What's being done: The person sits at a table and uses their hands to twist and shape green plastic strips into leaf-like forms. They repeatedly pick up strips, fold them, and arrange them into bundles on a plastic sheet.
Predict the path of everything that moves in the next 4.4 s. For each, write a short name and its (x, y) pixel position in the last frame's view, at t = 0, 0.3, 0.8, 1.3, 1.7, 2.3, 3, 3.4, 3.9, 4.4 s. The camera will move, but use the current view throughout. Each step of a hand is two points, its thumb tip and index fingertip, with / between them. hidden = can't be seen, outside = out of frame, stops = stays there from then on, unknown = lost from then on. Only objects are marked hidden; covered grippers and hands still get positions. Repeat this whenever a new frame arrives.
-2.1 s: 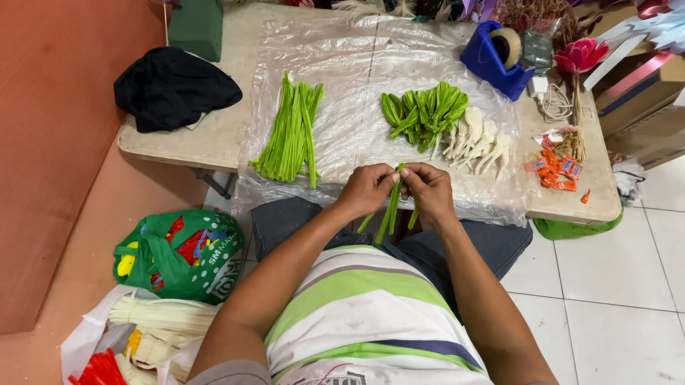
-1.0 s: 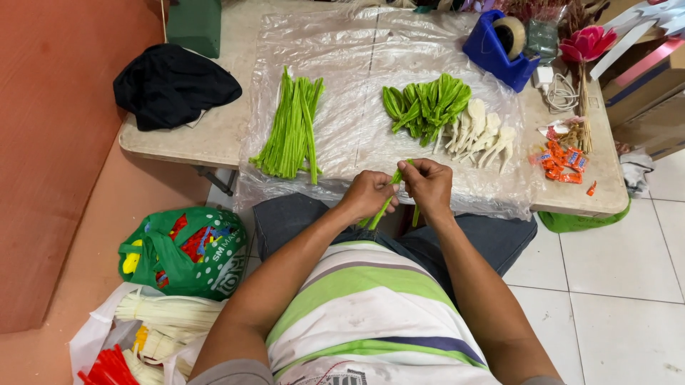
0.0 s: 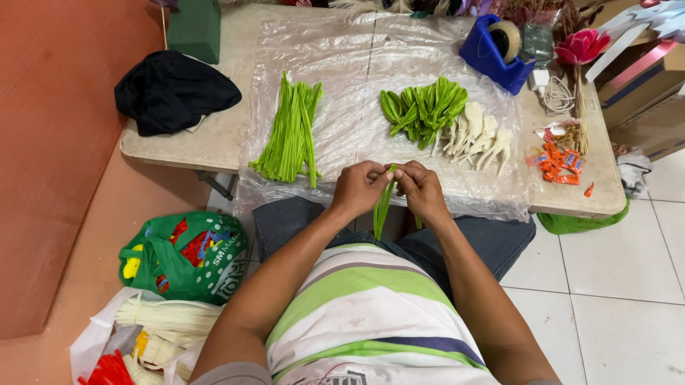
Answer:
green pipe-cleaner leaf: (384, 198) (387, 197) (390, 197) (388, 198) (382, 193) (381, 193) (382, 193) (382, 185) (377, 171) (379, 164)
left hand: (389, 175)/(385, 171) (395, 171)/(391, 162) (393, 163)/(393, 165) (388, 162)/(389, 165) (383, 157)/(381, 161) (382, 153)/(383, 155) (388, 165)/(386, 174) (391, 155)/(392, 165) (395, 171)/(392, 186) (401, 180)/(400, 186)
right hand: (396, 171)/(389, 166) (402, 175)/(395, 159) (402, 168)/(400, 166) (396, 169)/(391, 173) (390, 173)/(384, 174) (381, 176)/(378, 179) (379, 177)/(378, 181) (378, 182)/(374, 191) (380, 186)/(378, 198) (386, 189)/(382, 201)

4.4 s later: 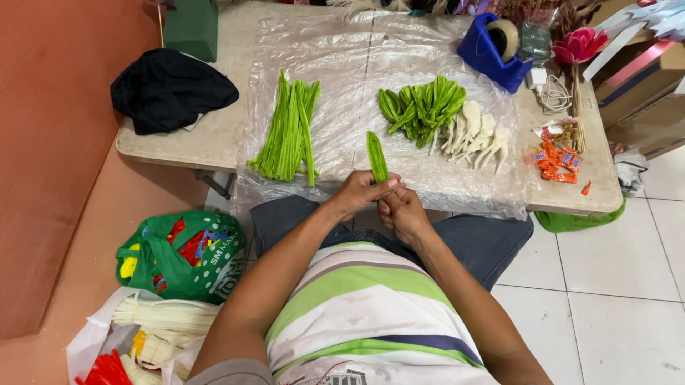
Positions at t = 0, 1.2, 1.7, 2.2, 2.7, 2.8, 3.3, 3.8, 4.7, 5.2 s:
green pipe-cleaner leaf: (378, 163) (380, 164) (380, 162) (380, 166) (375, 169) (375, 169) (382, 163) (364, 193) (386, 179) (384, 182)
left hand: (399, 179)/(398, 185) (401, 175)/(389, 195) (396, 176)/(394, 191) (392, 174)/(396, 163) (369, 139)/(366, 163) (367, 134)/(366, 158) (365, 147)/(362, 140) (387, 200)/(385, 202) (379, 182)/(383, 180) (383, 185)/(386, 182)
right hand: (385, 187)/(380, 199) (385, 190)/(380, 200) (387, 195)/(375, 197) (387, 196)/(379, 199) (388, 196)/(381, 203) (387, 196)/(380, 203) (395, 190)/(388, 199) (390, 197)/(393, 213) (405, 181)/(402, 178) (404, 175)/(406, 168)

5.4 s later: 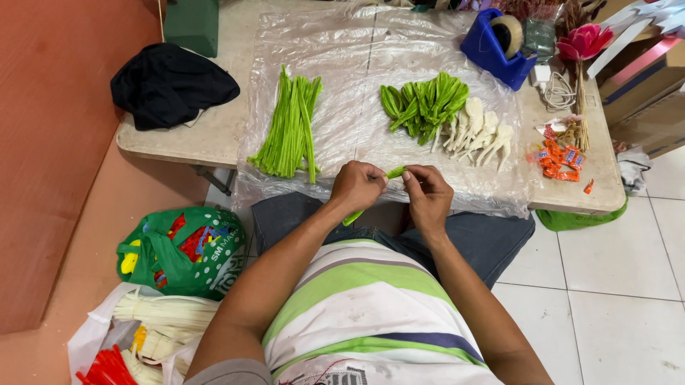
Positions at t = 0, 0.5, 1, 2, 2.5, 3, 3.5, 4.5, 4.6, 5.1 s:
green pipe-cleaner leaf: (385, 180) (395, 192) (391, 178) (390, 192) (391, 191) (388, 192) (390, 154) (403, 170) (394, 174) (376, 180)
left hand: (384, 183)/(388, 182) (389, 196)/(387, 200) (385, 181)/(390, 180) (382, 190)/(381, 196) (383, 193)/(386, 196) (389, 185)/(389, 192) (393, 173)/(395, 181) (386, 174)/(381, 186) (391, 154)/(382, 161) (367, 137)/(377, 151)
right hand: (406, 172)/(407, 167) (395, 184)/(399, 185) (390, 183)/(392, 184) (391, 197)/(390, 191) (388, 193)/(395, 186) (395, 193)/(394, 200) (385, 188)/(383, 193) (393, 178)/(388, 186) (384, 184)/(383, 194) (379, 189)/(371, 201)

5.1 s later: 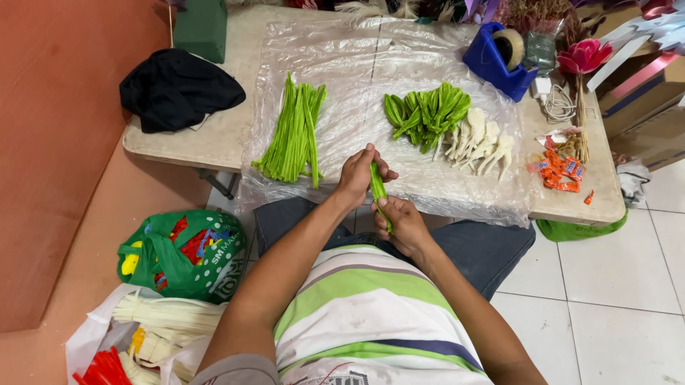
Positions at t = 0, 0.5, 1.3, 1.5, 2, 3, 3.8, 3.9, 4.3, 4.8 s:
green pipe-cleaner leaf: (378, 187) (387, 173) (390, 162) (384, 166) (377, 168) hidden hidden hidden hidden hidden
bunch of green pipe-cleaner strips: (311, 139) (311, 139) (311, 139) (311, 139) (311, 139) (311, 139) (311, 140) (319, 141) (363, 153) (364, 145)
left hand: (370, 144)/(380, 159) (398, 172)/(400, 184) (400, 187)/(396, 193) (395, 184)/(391, 191) (399, 177)/(399, 188) (375, 203)/(372, 206) (320, 164)/(317, 161) (329, 162)/(327, 163) (375, 181)/(370, 181) (377, 187)/(371, 181)
right hand: (380, 196)/(373, 207) (386, 191)/(384, 201) (388, 190)/(389, 190) (383, 199)/(388, 194) (382, 199)/(381, 200) (436, 146)/(444, 150) (407, 200)/(408, 200) (403, 201)/(402, 197) (368, 215)/(373, 204) (370, 213)/(376, 204)

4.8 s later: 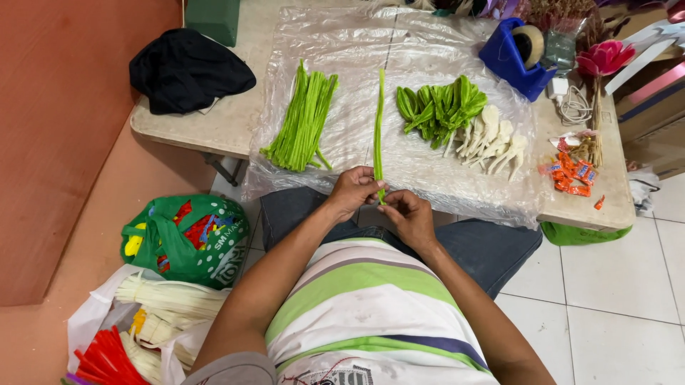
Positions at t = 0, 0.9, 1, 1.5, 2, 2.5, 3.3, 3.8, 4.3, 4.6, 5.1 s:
bunch of green pipe-cleaner strips: (378, 137) (434, 168) (432, 169) (412, 163) (401, 183) (406, 175) (400, 193) (400, 191) (400, 189) (399, 188) (398, 169)
left hand: (386, 181)/(381, 175) (384, 215)/(386, 205) (395, 200)/(395, 186) (400, 172)/(404, 167) (398, 178)/(396, 181) (402, 174)/(402, 176) (406, 171)/(406, 165) (402, 171)/(403, 171) (404, 169)/(406, 166) (406, 167)/(407, 167) (397, 166)/(400, 171)
right hand: (378, 207)/(385, 198) (433, 158)/(422, 163) (429, 159)/(419, 164) (424, 161)/(420, 163) (407, 184)/(402, 185) (414, 165)/(407, 165) (412, 159)/(404, 158) (412, 158)/(407, 157) (414, 155)/(408, 153) (414, 156)/(405, 151) (393, 178)/(386, 173)

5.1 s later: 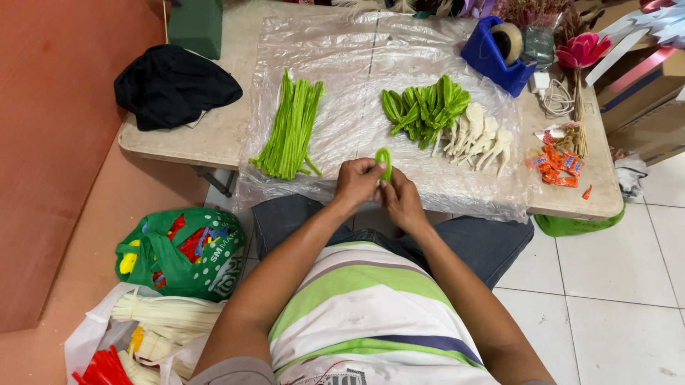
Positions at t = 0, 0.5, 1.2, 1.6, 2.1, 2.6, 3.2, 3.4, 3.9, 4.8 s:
bunch of green pipe-cleaner strips: (383, 171) (392, 188) hidden hidden (395, 193) (391, 199) (392, 190) (392, 189) (386, 184) (390, 199)
left hand: (385, 167)/(388, 172) (380, 175)/(382, 177) (382, 191)/(381, 197) (395, 202)/(388, 215) (391, 180)/(390, 171) (389, 178)/(385, 175) (387, 179)/(383, 179) (383, 178)/(380, 177) (383, 174)/(381, 175) (398, 193)/(400, 190)
right hand: (381, 180)/(374, 175) (400, 200)/(391, 202) (388, 201)/(392, 211) (392, 207)/(403, 232) (394, 183)/(391, 178) (396, 176)/(391, 173) (411, 166)/(405, 160) (418, 166)/(412, 162) (406, 180)/(399, 175) (398, 185)/(386, 180)

